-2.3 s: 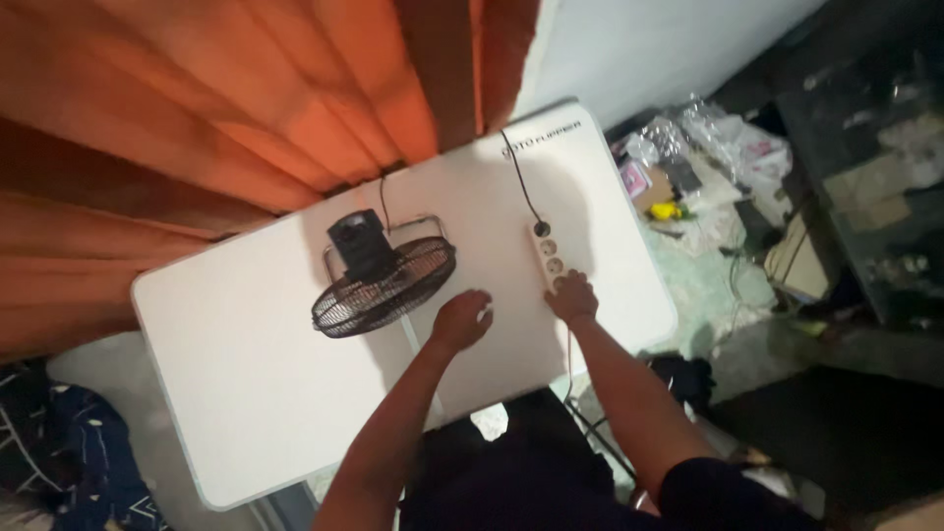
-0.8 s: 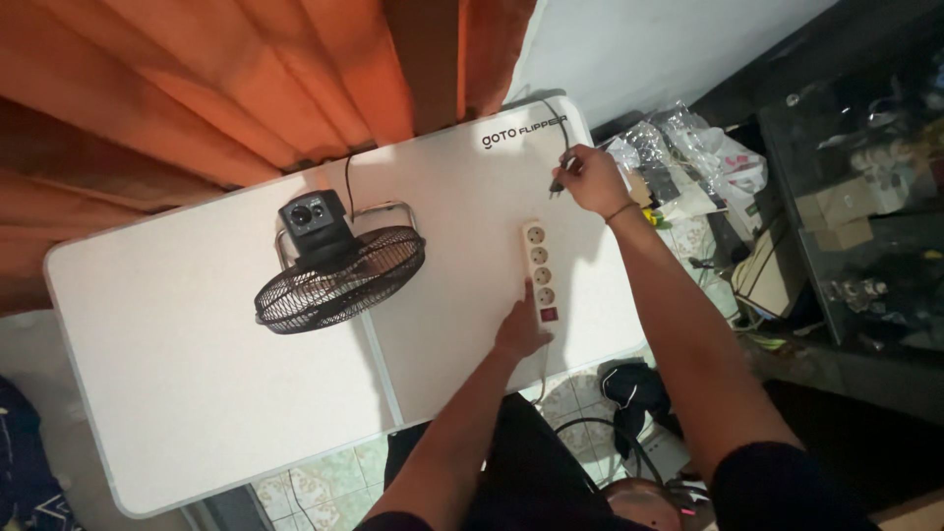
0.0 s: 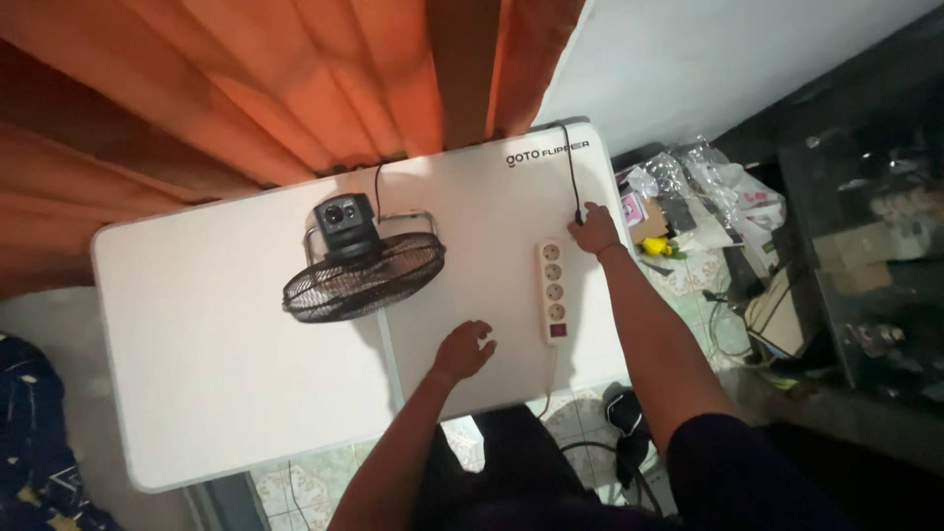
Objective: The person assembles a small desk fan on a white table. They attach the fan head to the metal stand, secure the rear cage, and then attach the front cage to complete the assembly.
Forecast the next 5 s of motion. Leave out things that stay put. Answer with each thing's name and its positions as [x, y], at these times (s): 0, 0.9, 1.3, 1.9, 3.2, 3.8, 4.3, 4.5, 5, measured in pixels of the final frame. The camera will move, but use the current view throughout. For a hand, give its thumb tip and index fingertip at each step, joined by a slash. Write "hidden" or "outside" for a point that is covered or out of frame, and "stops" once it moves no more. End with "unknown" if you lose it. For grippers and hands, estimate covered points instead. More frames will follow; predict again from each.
black desk fan with metal stand: [360, 265] [360, 265] [357, 269] [348, 287] [331, 293] [339, 298] [331, 292] [324, 291] [322, 297]
black power plug with cord: [578, 220] [530, 254] stops
left hand: [493, 344]/[488, 332] [313, 342]/[265, 315] [358, 334]/[333, 277] [337, 334]/[303, 273] [295, 333]/[279, 261] [293, 355]/[285, 277] [329, 342]/[319, 270] [316, 340]/[312, 269] [319, 343]/[315, 275]
right hand: [563, 219]/[584, 193] [408, 317]/[414, 258] [386, 316]/[406, 264] [407, 306]/[410, 292] [408, 299]/[412, 273] [394, 302]/[387, 280] [399, 303]/[396, 288] [394, 306]/[386, 295] [388, 277]/[413, 293]

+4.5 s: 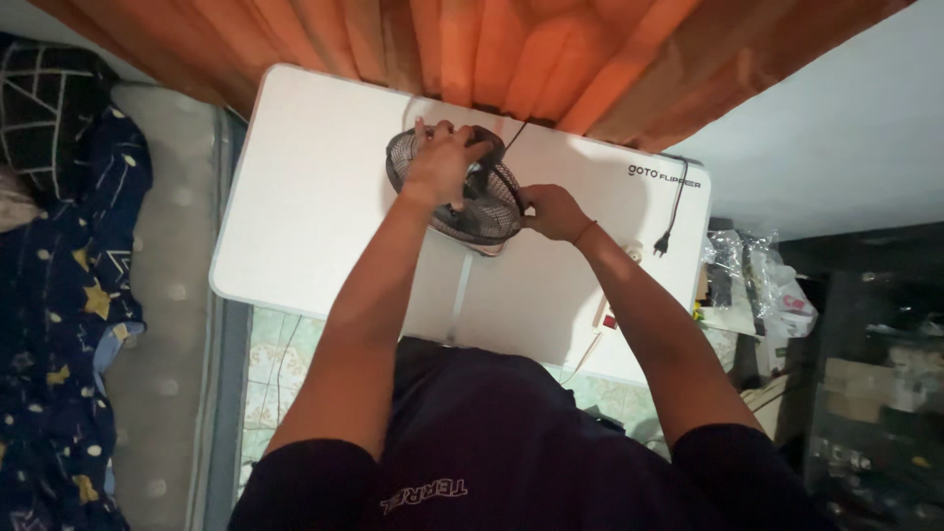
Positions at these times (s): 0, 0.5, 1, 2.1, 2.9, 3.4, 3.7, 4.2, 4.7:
black desk fan with metal stand: [457, 184] [457, 187] [460, 191] [448, 182] [452, 180] [454, 179] [480, 194] [508, 206] [488, 218]
left hand: [455, 210]/[489, 148] [454, 215]/[487, 155] [454, 194]/[494, 164] [442, 207]/[476, 151] [463, 212]/[482, 143] [440, 210]/[416, 139] [454, 216]/[403, 153] [505, 210]/[488, 138] [495, 229]/[505, 168]
right hand: [519, 224]/[518, 211] [530, 196]/[540, 222] [527, 219]/[514, 236] [524, 211]/[520, 223] [520, 209]/[534, 200] [469, 215]/[494, 156] [498, 240]/[532, 192] [533, 249]/[566, 214] [520, 262]/[552, 222]

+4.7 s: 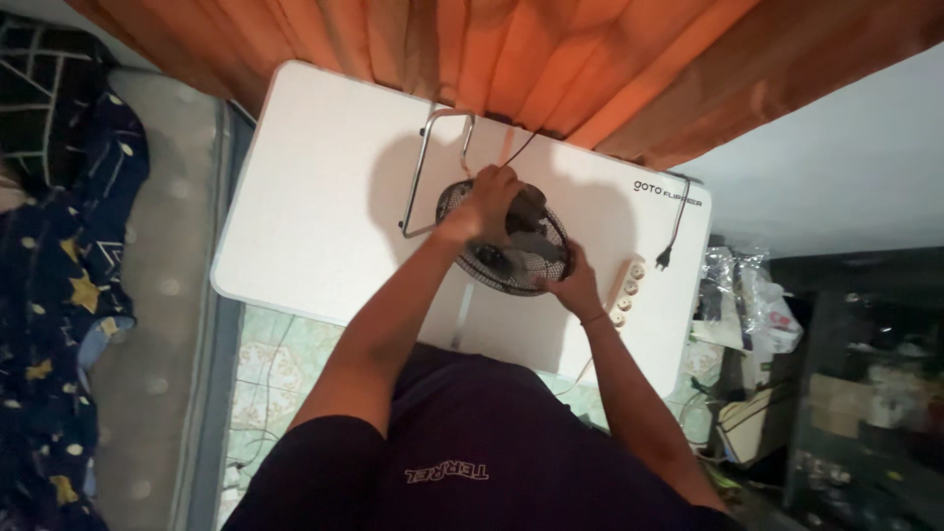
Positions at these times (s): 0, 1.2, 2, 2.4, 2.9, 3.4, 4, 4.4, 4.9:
black desk fan with metal stand: [501, 233] [491, 240] [492, 241] [491, 242] [490, 239] [490, 242] [487, 248] [491, 250] [491, 255]
left hand: [509, 246]/[522, 186] [516, 255]/[525, 200] [508, 267]/[532, 201] [504, 265]/[528, 205] [504, 270]/[527, 204] [505, 270]/[527, 206] [506, 272]/[525, 207] [440, 216]/[430, 207] [455, 201]/[444, 212]
right hand: [531, 278]/[564, 239] [518, 262]/[547, 228] [531, 245]/[539, 223] [532, 248]/[543, 225] [529, 243]/[553, 221] [537, 269]/[550, 226] [523, 268]/[549, 231] [528, 265]/[552, 232] [530, 271]/[554, 236]

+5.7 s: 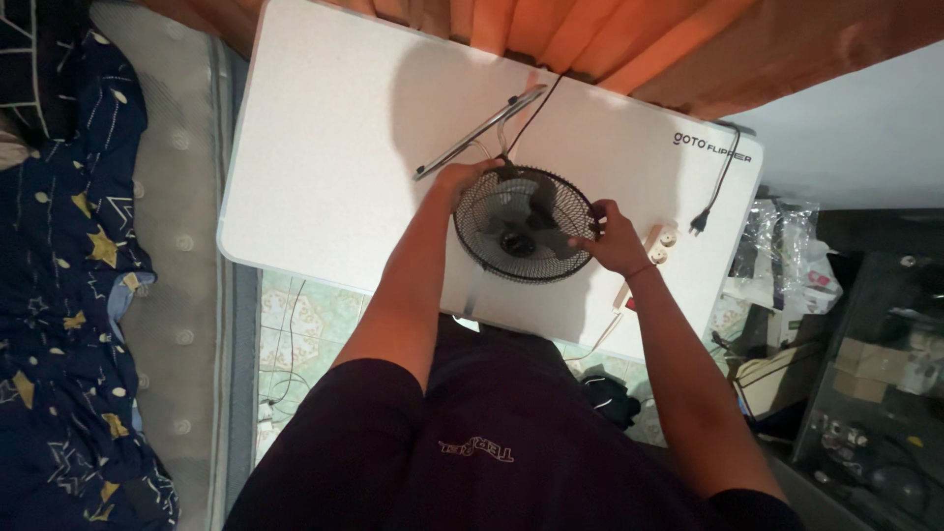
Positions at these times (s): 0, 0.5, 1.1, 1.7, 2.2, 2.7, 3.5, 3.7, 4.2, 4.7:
black desk fan with metal stand: [524, 221] [527, 221] [516, 207] [506, 199] [504, 213] [506, 190] [508, 207] [504, 210] stops
left hand: [502, 161]/[490, 180] [478, 168]/[468, 200] [488, 216]/[465, 178] [491, 205]/[468, 159] [496, 227]/[481, 174] [505, 220]/[518, 148] [513, 226]/[519, 174] [514, 226]/[521, 177] [509, 220]/[522, 173] [504, 226]/[503, 163]
right hand: [569, 242]/[594, 208] [578, 247]/[600, 212] [564, 241]/[577, 213] [556, 220]/[554, 216] [581, 157]/[579, 114] [559, 156]/[553, 152] [559, 146]/[553, 136] [559, 157]/[563, 135] [514, 201]/[522, 167] [515, 202]/[523, 172]

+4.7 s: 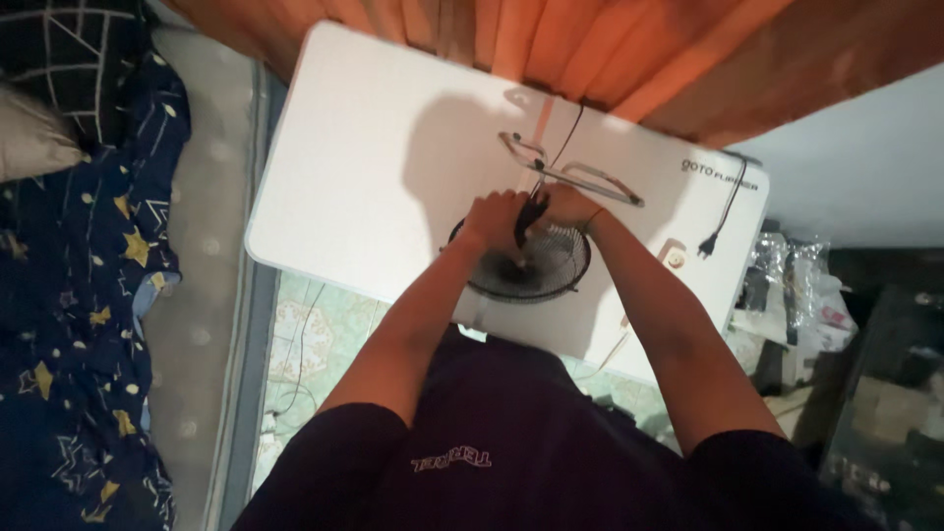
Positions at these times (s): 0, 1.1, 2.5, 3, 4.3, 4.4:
left hand: [521, 261]/[522, 201] [507, 266]/[523, 212] [501, 274]/[529, 220] [509, 270]/[530, 216] [510, 268]/[519, 204] [508, 265]/[506, 201]
right hand: [532, 238]/[540, 209] [522, 232]/[542, 215] [523, 259]/[540, 235] [525, 260]/[542, 232] [526, 246]/[543, 214] [528, 243]/[547, 212]

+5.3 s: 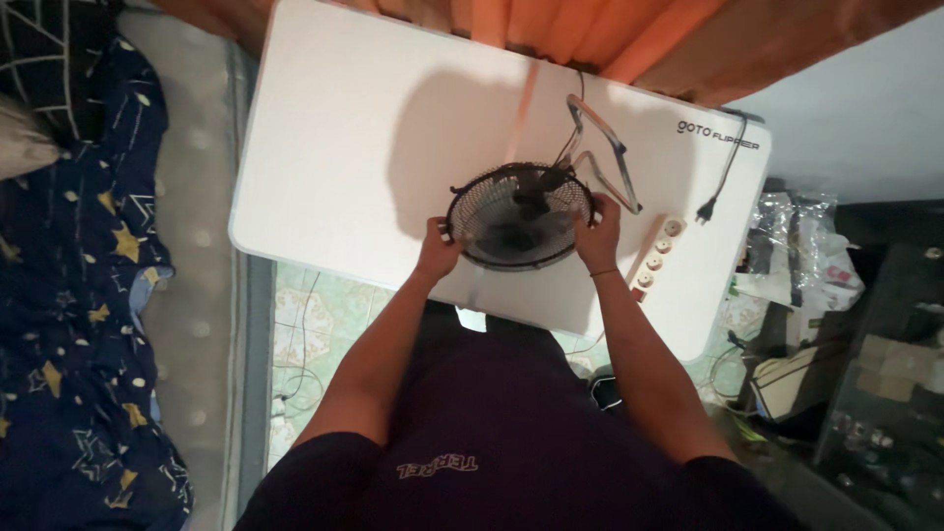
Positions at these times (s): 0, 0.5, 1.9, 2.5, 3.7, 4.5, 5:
black desk fan with metal stand: [521, 214] [514, 209] [516, 213] [520, 211] [534, 217] [517, 203] [516, 193]
left hand: [471, 234]/[448, 217] [462, 219]/[436, 202] [475, 226]/[441, 205] [472, 211]/[444, 201] [549, 232]/[572, 169] [573, 208]/[578, 199] [563, 202]/[578, 191]
right hand: [578, 204]/[595, 195] [590, 187]/[592, 197] [559, 230]/[590, 224] [564, 230]/[595, 214] [598, 206]/[597, 192] [587, 234]/[595, 221] [565, 229]/[585, 214]

